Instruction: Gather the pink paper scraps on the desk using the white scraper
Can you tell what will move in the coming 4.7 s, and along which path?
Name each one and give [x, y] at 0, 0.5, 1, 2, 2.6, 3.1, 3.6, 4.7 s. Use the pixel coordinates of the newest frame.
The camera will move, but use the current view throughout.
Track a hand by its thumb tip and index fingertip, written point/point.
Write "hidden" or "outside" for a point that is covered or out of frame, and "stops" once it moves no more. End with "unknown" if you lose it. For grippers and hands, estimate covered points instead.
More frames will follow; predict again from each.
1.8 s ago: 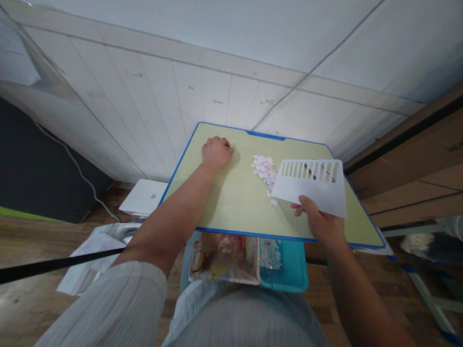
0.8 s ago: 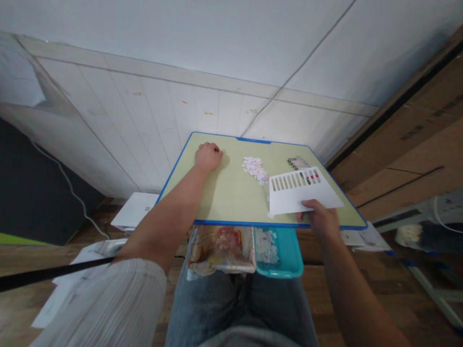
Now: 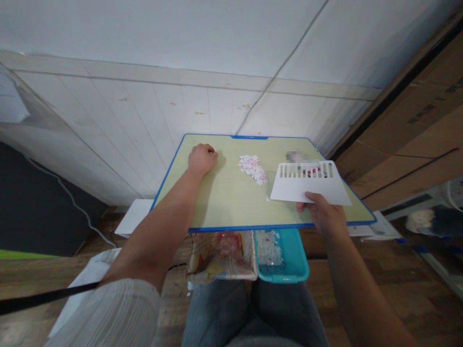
white slotted plastic scraper: [309, 183] [304, 193] [305, 194] [298, 179] [285, 197] [283, 198] [289, 170] hidden
small pale paper scrap: [268, 199] [270, 216] [274, 226] hidden hidden hidden hidden hidden
right hand: [303, 193]/[306, 194] [299, 199]/[306, 209] [303, 200]/[310, 208] [289, 189]/[291, 204] [279, 206]/[286, 229] [277, 211]/[285, 228] [276, 179]/[279, 185] unknown

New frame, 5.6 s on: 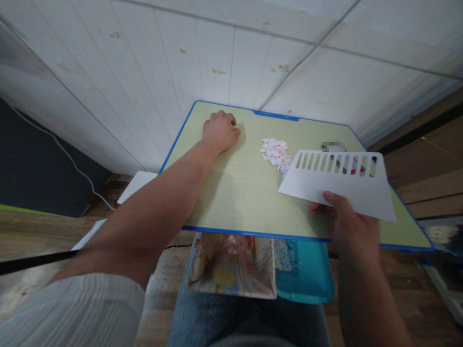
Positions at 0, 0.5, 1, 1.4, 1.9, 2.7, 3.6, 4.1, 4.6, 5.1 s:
white slotted plastic scraper: [339, 182] [336, 184] [325, 191] [324, 198] [328, 194] hidden [316, 168] [309, 195] [308, 197] [325, 179]
right hand: [321, 192]/[323, 197] [318, 197]/[322, 211] [312, 203]/[316, 223] [311, 210]/[318, 229] [313, 208]/[318, 225] unknown

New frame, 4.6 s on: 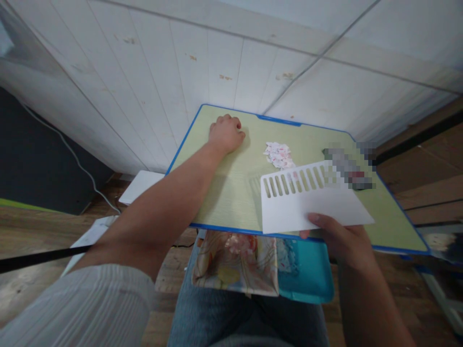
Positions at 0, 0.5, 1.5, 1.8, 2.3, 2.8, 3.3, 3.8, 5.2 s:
white slotted plastic scraper: [310, 199] [326, 182] [280, 133] [284, 137] [320, 141] [326, 145] [327, 149] [326, 146] [324, 151]
pile of pink paper scraps: [279, 155] [279, 155] [278, 163] [277, 167] [280, 154] [277, 153] [276, 154] [276, 155] [272, 156]
right hand: [301, 212]/[311, 225] [328, 191]/[334, 186] [278, 141]/[279, 141] [277, 145]/[281, 144] [310, 150]/[314, 164] [309, 155]/[315, 174] [310, 162]/[314, 176] [308, 162]/[318, 175] [303, 164]/[314, 179]

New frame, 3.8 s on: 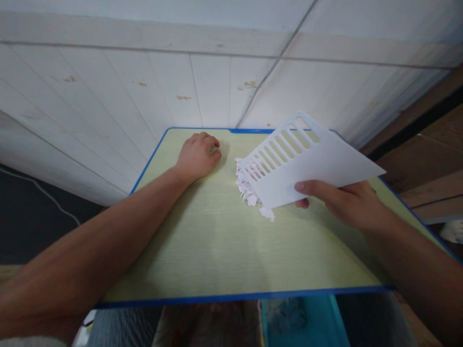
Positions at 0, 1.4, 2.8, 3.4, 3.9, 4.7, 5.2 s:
white slotted plastic scraper: [307, 163] [304, 170] [302, 173] [329, 211] [331, 212] [300, 190] [304, 189]
left hand: [216, 151]/[219, 149] [217, 151]/[220, 149] [217, 151]/[221, 150] [218, 151]/[222, 148] [203, 168]/[202, 158] [181, 197]/[178, 189] [180, 196]/[177, 186]
right hand: [288, 185]/[304, 199] [281, 190]/[301, 206] [280, 197]/[302, 211] [319, 229]/[327, 260] [316, 224]/[321, 235] [297, 189]/[294, 183] [305, 186]/[302, 181]

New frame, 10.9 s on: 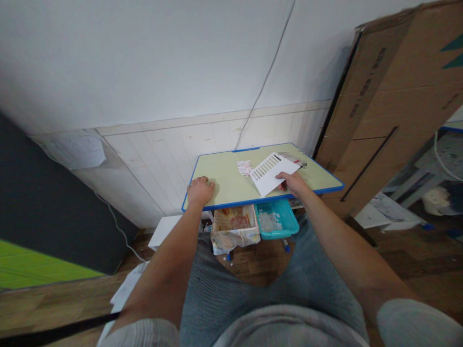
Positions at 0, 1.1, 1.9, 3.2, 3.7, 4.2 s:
white slotted plastic scraper: [273, 173] hidden [278, 164] [271, 173] [282, 160] [274, 170]

